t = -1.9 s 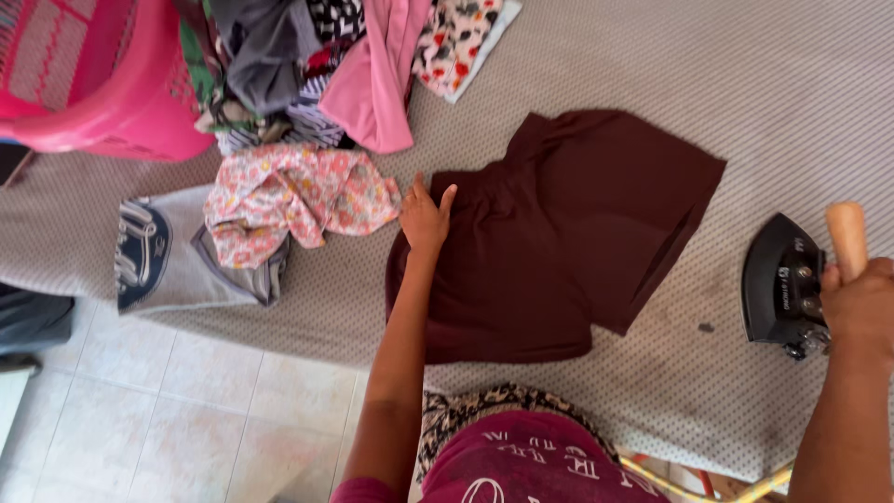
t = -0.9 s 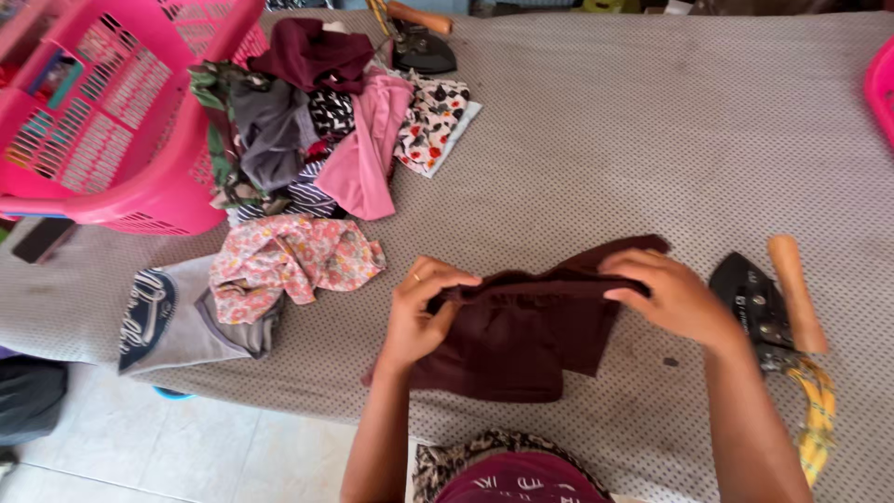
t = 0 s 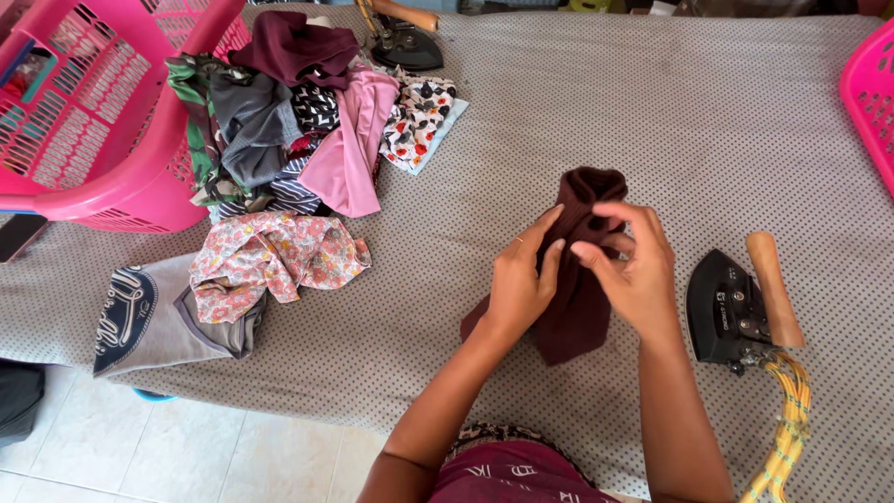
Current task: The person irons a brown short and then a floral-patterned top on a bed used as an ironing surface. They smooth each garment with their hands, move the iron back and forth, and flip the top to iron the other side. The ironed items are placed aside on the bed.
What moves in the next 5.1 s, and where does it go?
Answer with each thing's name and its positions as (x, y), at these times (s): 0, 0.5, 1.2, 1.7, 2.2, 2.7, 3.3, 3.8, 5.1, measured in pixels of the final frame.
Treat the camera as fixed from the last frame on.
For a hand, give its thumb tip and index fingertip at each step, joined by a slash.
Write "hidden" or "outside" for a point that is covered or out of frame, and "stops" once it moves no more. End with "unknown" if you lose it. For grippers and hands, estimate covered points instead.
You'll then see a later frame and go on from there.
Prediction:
dark brown shorts: (573, 279) (560, 284) (569, 262) (587, 266) (591, 270) (612, 162) (571, 260) (553, 254) (537, 261)
black iron with wooden handle: (732, 307) (732, 307) (732, 307) (732, 307) (732, 307) (732, 307) (732, 307) (709, 261) (568, 241)
left hand: (560, 241)/(555, 207) (552, 253)/(553, 249) (541, 313)/(524, 298) (505, 316)/(492, 310) (495, 276)/(491, 270) (487, 178)/(492, 172) (478, 317)/(484, 310) (615, 293)/(605, 245) (503, 265)/(483, 244)
right hand: (574, 250)/(597, 207) (558, 272)/(577, 209) (601, 226)/(644, 203) (657, 229)/(699, 215) (686, 271)/(703, 235) (714, 241)/(729, 222) (650, 365)/(663, 343) (727, 289)/(789, 268) (589, 237)/(599, 223)

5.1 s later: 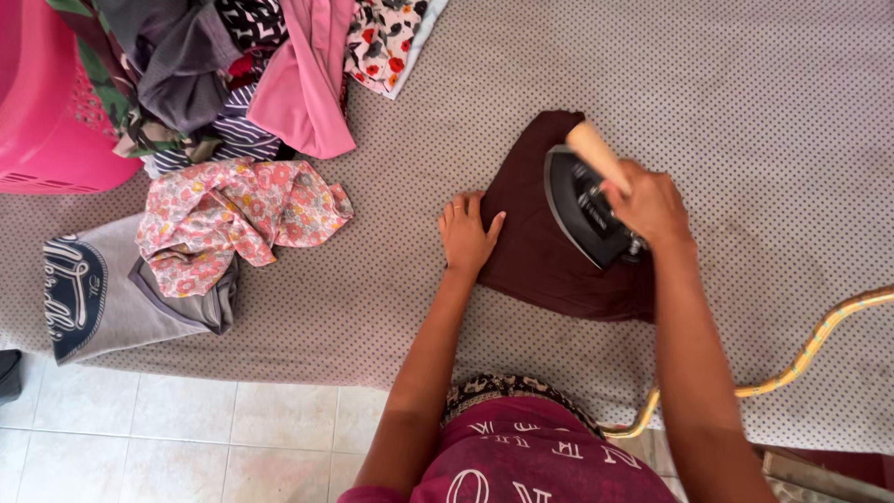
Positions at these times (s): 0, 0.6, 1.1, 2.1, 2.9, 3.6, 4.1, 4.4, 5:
dark brown shorts: (556, 238) (556, 238) (556, 238) (556, 238) (556, 238) (568, 211) (586, 203) (606, 50) (590, 134)
black iron with wooden handle: (594, 203) (577, 163) (562, 177) (532, 246) (604, 175) (749, 148) (776, 122) stops
left hand: (502, 215)/(479, 191) (486, 223)/(464, 231) (474, 220)/(459, 231) (432, 218)/(433, 214) (480, 230)/(462, 213) (502, 189)/(478, 166) (552, 128)/(546, 124) (529, 34)/outside (492, 217)/(495, 201)
right hand: (604, 184)/(616, 166) (585, 136)/(598, 120) (585, 158)/(582, 129) (563, 235)/(544, 216) (643, 156)/(641, 127) (721, 159)/(752, 133) (649, 217)/(662, 209) (709, 114)/(723, 97) (802, 139)/(832, 125)

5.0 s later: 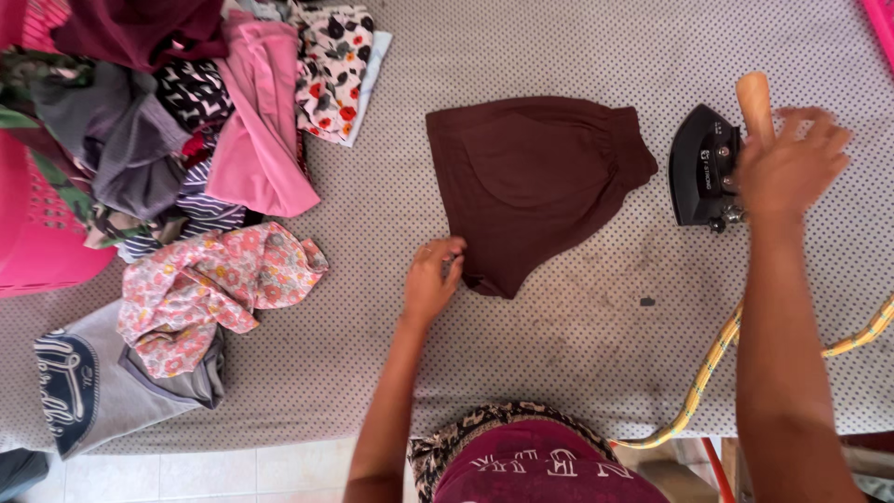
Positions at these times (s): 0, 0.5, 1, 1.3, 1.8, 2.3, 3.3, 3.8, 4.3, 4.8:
black iron with wooden handle: (714, 165) (705, 189) (525, 237) (509, 199) (473, 199) (442, 188) (478, 339) (569, 298) (512, 311) (496, 319)
left hand: (457, 264)/(459, 248) (477, 275)/(456, 256) (479, 280)/(444, 259) (477, 277)/(447, 259) (472, 278)/(452, 280) (467, 275)/(451, 285) (458, 283)/(449, 289) (461, 283)/(453, 287) (462, 279)/(453, 286) (433, 287)/(426, 264)
right hand: (758, 147)/(785, 131) (729, 196)/(765, 190) (562, 201)/(584, 172) (545, 159)/(563, 140) (511, 161)/(524, 144) (485, 162)/(490, 135) (546, 290)/(544, 263) (624, 260)/(646, 239) (563, 268)/(573, 249) (536, 277)/(529, 256)

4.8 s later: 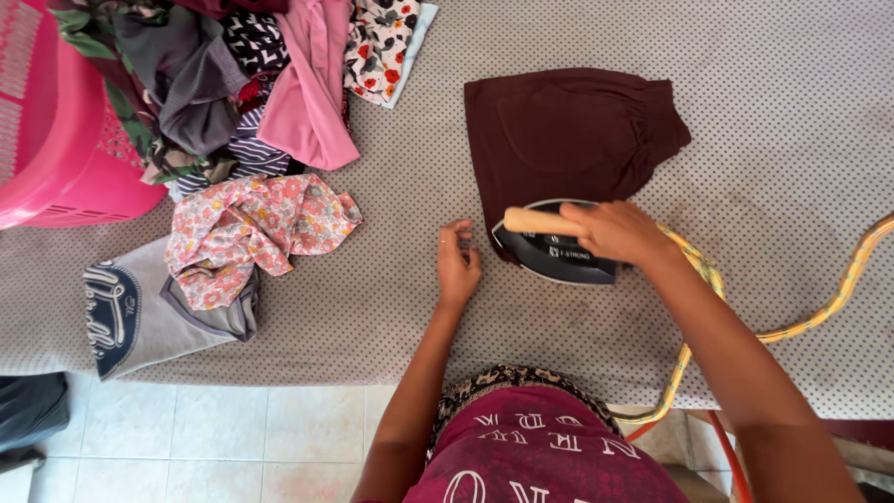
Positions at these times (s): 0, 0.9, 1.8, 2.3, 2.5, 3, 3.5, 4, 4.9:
dark brown shorts: (566, 147) (566, 147) (566, 147) (566, 147) (566, 147) (566, 147) (566, 147) (576, 152) (585, 206)
black iron with wooden handle: (559, 242) (538, 230) (554, 157) (586, 187) (581, 229) (562, 214) (673, 278) (751, 249) (751, 249)
left hand: (472, 248)/(467, 224) (485, 260)/(494, 258) (507, 227)/(496, 194) (502, 229)/(493, 197) (499, 230)/(492, 202) (492, 247)/(497, 217) (504, 252)/(527, 224) (511, 257)/(534, 236) (528, 241)/(507, 225)
right hand: (579, 237)/(573, 217) (544, 210)/(558, 190) (572, 125)/(578, 113) (604, 174)/(617, 159) (600, 223)/(606, 201) (581, 207)/(583, 179) (700, 275)/(714, 251) (628, 238)/(625, 211) (636, 266)/(634, 252)

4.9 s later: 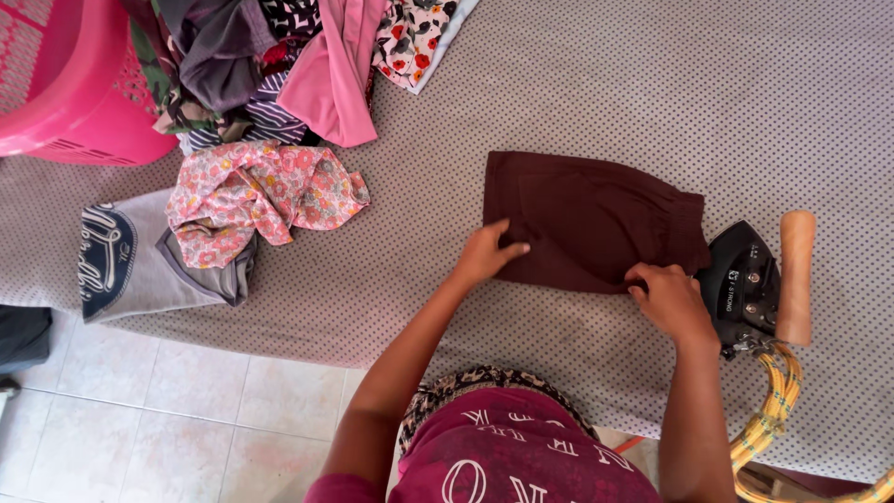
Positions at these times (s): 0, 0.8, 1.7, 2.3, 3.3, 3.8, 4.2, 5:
dark brown shorts: (587, 224) (569, 207) stops
black iron with wooden handle: (750, 286) (736, 276) (556, 288) (531, 268) (530, 263) (528, 266) (526, 264) (577, 288)
left hand: (525, 251)/(507, 232) (548, 254)/(553, 216) (495, 234)/(492, 195) (474, 228)/(468, 214) (482, 202)/(469, 205) (480, 216)/(484, 203) (460, 193)/(459, 188) (496, 222)/(497, 192)
right hand: (630, 290)/(630, 276) (767, 286)/(781, 287) (569, 290)/(581, 263) (543, 260)/(556, 242) (542, 260)/(559, 243) (539, 258)/(558, 243) (539, 256)/(557, 245) (591, 281)/(610, 265)

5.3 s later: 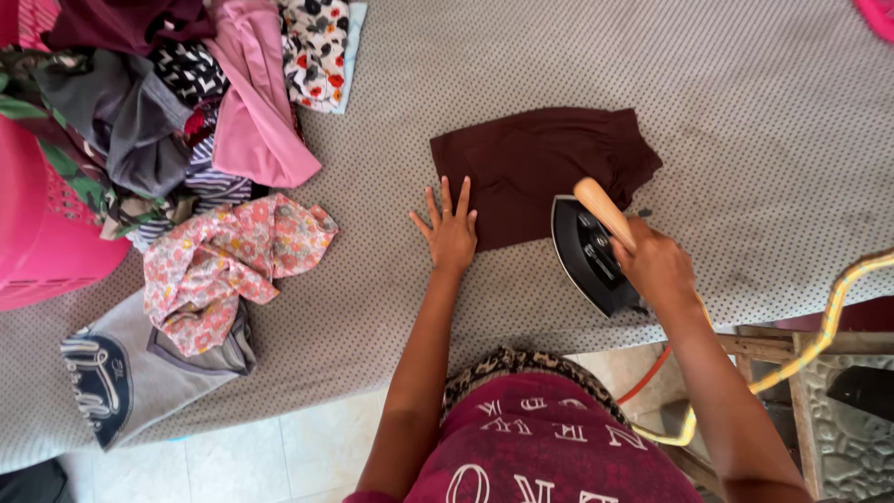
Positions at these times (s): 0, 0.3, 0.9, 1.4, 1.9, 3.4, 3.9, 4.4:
dark brown shorts: (542, 173) (542, 173) (542, 173) (557, 188) (569, 210) (517, 184) (501, 197) (501, 197)
black iron with wooden handle: (598, 251) (635, 270) (739, 237) (772, 240) (772, 240) (761, 236) (589, 236) (557, 213)
left hand: (474, 211)/(467, 182) (473, 213)/(464, 182) (485, 219)/(456, 194) (589, 243)/(555, 202) (581, 254)/(572, 208) (480, 182)/(464, 158) (524, 235)/(486, 200) (503, 254)/(473, 209)
right hand: (614, 243)/(628, 228) (656, 261)/(670, 242) (739, 213)/(792, 188) (643, 180)/(662, 162) (670, 245)/(661, 233) (792, 217)/(827, 224) (610, 230)/(627, 200) (568, 199)/(571, 169)

